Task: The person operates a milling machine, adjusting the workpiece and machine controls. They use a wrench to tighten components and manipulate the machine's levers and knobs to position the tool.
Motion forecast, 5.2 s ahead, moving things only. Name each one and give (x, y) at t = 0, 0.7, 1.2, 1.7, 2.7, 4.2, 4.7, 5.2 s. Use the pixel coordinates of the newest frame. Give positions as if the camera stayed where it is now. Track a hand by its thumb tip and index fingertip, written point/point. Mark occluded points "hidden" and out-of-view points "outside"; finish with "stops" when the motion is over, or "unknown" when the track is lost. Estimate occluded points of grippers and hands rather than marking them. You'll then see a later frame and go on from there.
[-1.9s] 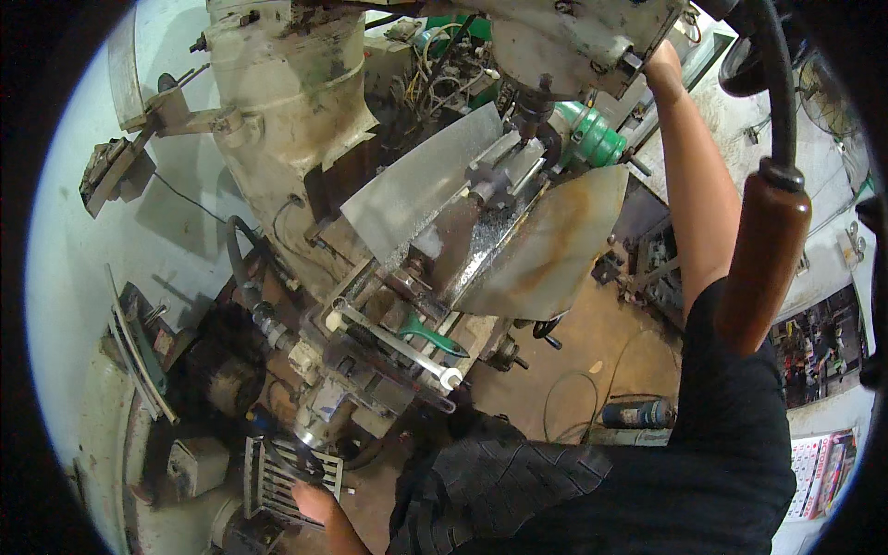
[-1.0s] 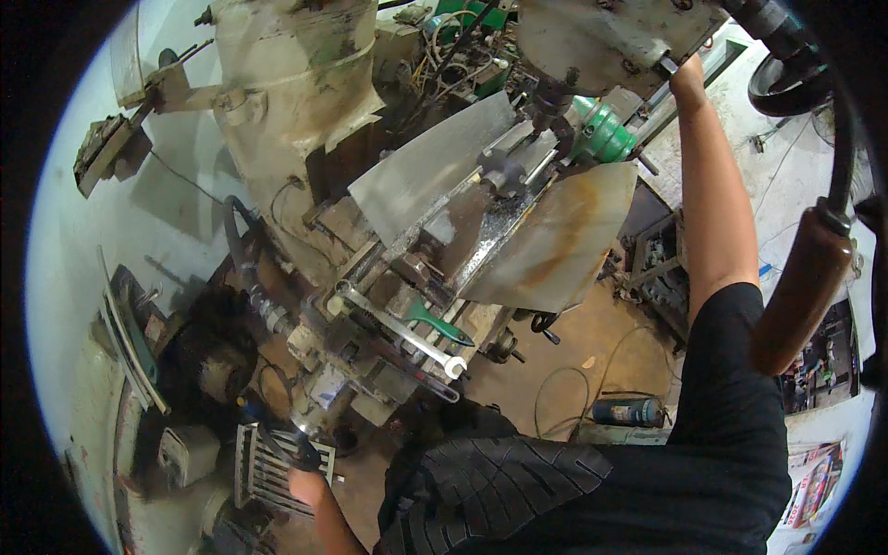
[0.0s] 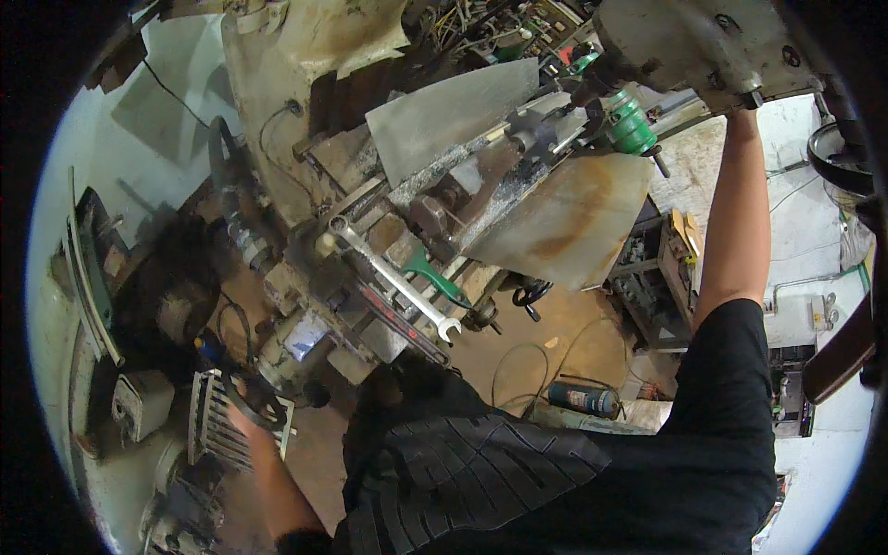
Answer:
black table-feed handwheel: (255, 400) (255, 404) (253, 401) (254, 395) (252, 383) stops
left hand: (251, 388)/(242, 387) (250, 421)/(237, 417) (257, 422)/(248, 425) (273, 421)/(264, 419) (244, 372)/(234, 370) (232, 370)/(224, 362) (225, 371)/(216, 368) (220, 376)/(215, 369)

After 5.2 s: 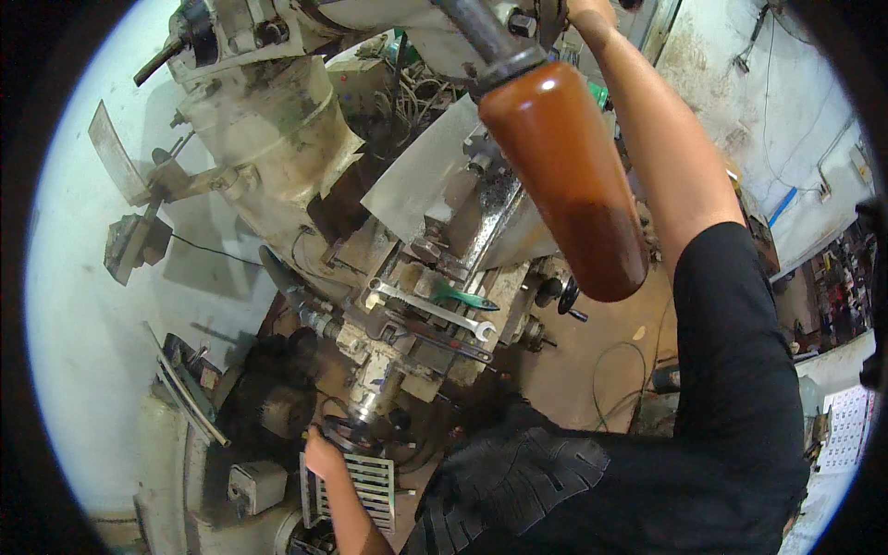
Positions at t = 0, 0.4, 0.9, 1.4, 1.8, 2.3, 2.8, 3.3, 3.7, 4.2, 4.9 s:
left hand: (320, 436)/(316, 432) (326, 423)/(317, 423) (326, 424)/(315, 422) (326, 429)/(318, 429) (330, 425)/(325, 423) (329, 424)/(322, 428) (342, 436)/(329, 436) (349, 447)/(332, 439) (341, 436)/(329, 435) (353, 447)/(346, 443) (361, 431)/(353, 429)
right hand: outside outside outside outside outside/(567, 1) outside/(571, 4) outside/(570, 5) (584, 2)/(584, 9) outside/(584, 8) stops

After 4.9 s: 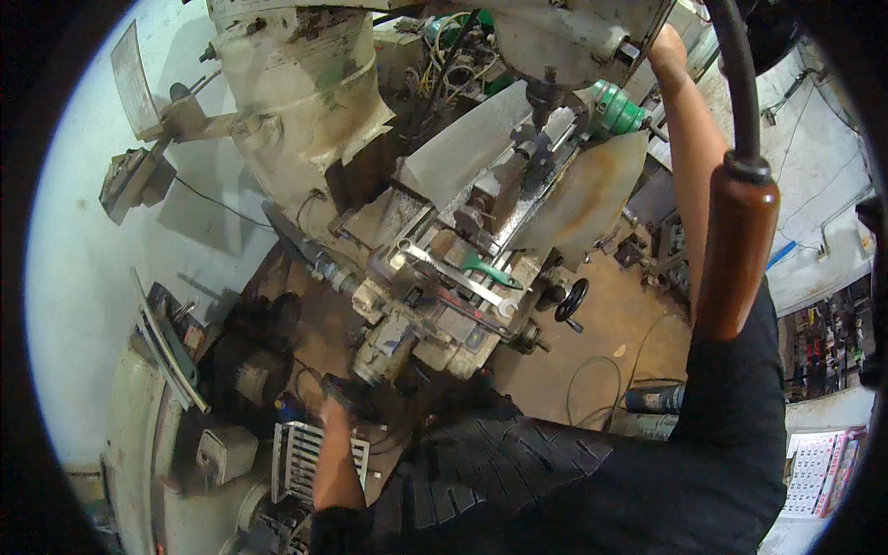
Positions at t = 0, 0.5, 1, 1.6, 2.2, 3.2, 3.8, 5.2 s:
black table-feed handwheel: (350, 397) (345, 391) (347, 387) (342, 387) (344, 386) (368, 396) stops
red-handled pipe wrench: (463, 307) (463, 307) (463, 307) (463, 307) (445, 294) (511, 289) (502, 241) (466, 186)
left hand: (351, 403)/(341, 400) (349, 399)/(342, 396) (336, 394)/(324, 385) (328, 386)/(319, 381) (369, 411)/(330, 394) (418, 278)/(425, 279) (430, 232)/(438, 236) (444, 232)/(455, 231)
right hand: (641, 25)/(644, 29) (638, 27)/(643, 30) (627, 21)/(637, 20) (520, 321)/(527, 310) (487, 333)/(500, 314) (586, 309)/(583, 317) (572, 260)/(570, 257) (457, 80)/(453, 92)

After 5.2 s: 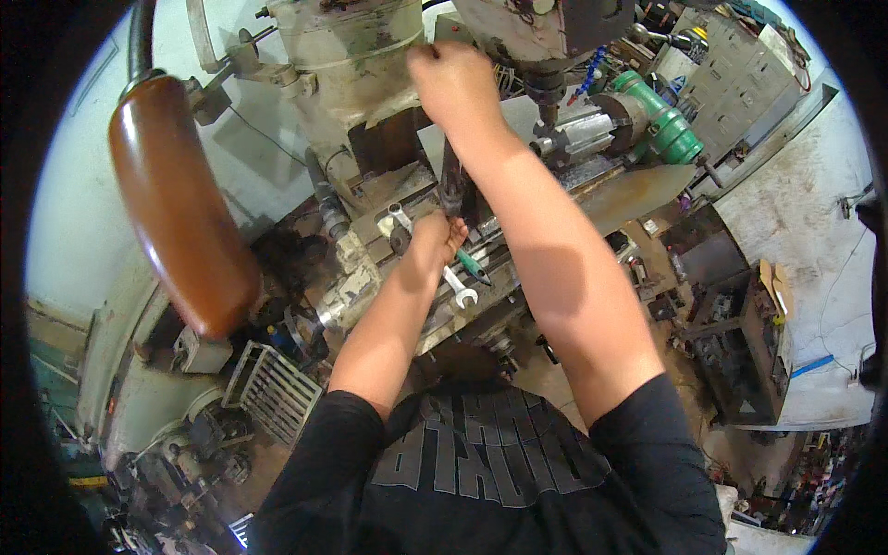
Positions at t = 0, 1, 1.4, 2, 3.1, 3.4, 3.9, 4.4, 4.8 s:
red-handled pipe wrench: (451, 164) (419, 285) (430, 306) (430, 306) hidden hidden hidden hidden hidden
left hand: (441, 210)/(452, 212) (391, 199)/(377, 189) (457, 194)/(442, 177) (421, 171)/(426, 184) (417, 285)/(412, 303) (560, 371)/(551, 380) (635, 285)/(630, 290) (612, 341)/(607, 346) (669, 262)/(665, 265)
right hand: (416, 50)/(424, 63) (435, 321)/(442, 318) (515, 355)/(513, 353) (566, 418)/(561, 423) (644, 450)/(639, 453) (663, 367)/(656, 369) (724, 189)/(717, 190) (614, 57)/(604, 63) (599, 52)/(595, 60)

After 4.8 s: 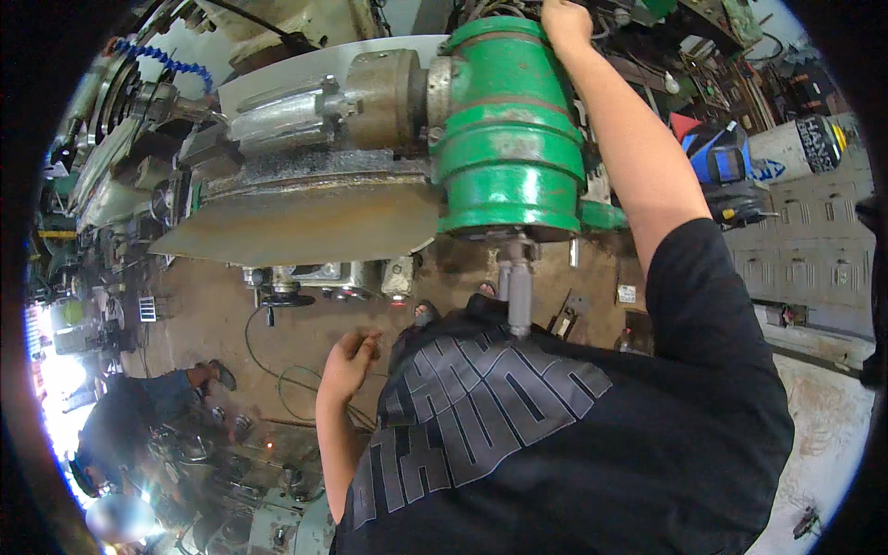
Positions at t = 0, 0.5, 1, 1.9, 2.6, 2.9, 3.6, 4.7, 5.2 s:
steel dividing-head crank with two handles: (516, 258) (520, 253) (515, 238) (507, 251) (495, 248) (518, 255) (498, 243) (501, 244) (511, 241)
left hand: (373, 338)/(379, 337) (517, 257)/(537, 270) (535, 266)/(544, 279) (544, 274)/(541, 289) (495, 275)/(483, 289) (530, 273)/(527, 290) (528, 275)/(520, 289) (530, 274)/(529, 290) (489, 272)/(471, 287)
right hand: outside/(557, 13) (631, 180)/(621, 179) (487, 266)/(482, 275) (646, 229)/(640, 226) (611, 169)/(619, 169) (606, 168)/(616, 166) (606, 170)/(616, 169) (610, 171)/(620, 169) (547, 351)/(557, 347)

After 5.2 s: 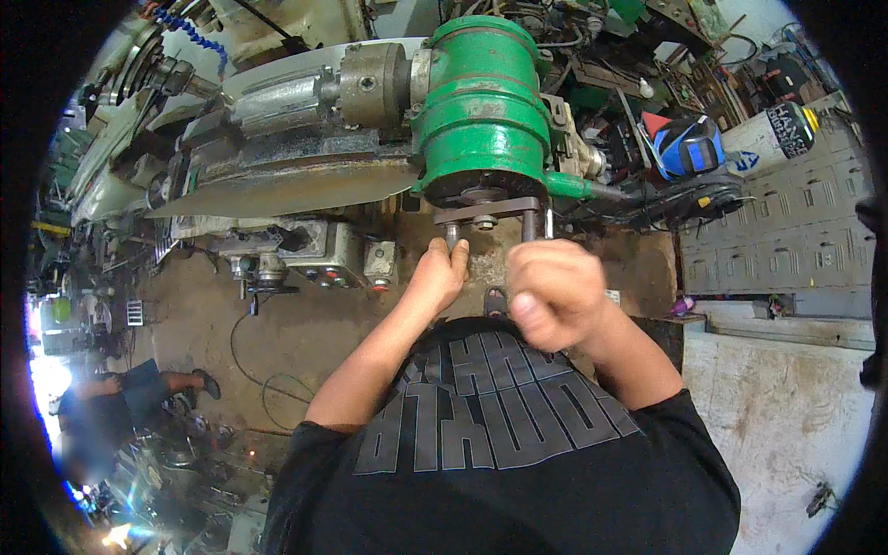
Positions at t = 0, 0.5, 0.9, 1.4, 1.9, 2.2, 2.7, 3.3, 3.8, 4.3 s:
left hand: (465, 241)/(449, 259) (468, 253)/(451, 256) (464, 286)/(447, 239) (460, 287)/(444, 243) (461, 286)/(441, 246) (458, 287)/(439, 244) (458, 291)/(436, 242) (402, 302)/(389, 273) (399, 449)/(403, 453) (433, 451)/(441, 452)
right hand: (518, 278)/(528, 278) (479, 266)/(494, 264) (483, 269)/(494, 264) (473, 278)/(489, 270) (509, 207)/(486, 182) (553, 214)/(542, 194) (470, 241)/(461, 237) (516, 12)/(519, 23) outside outside

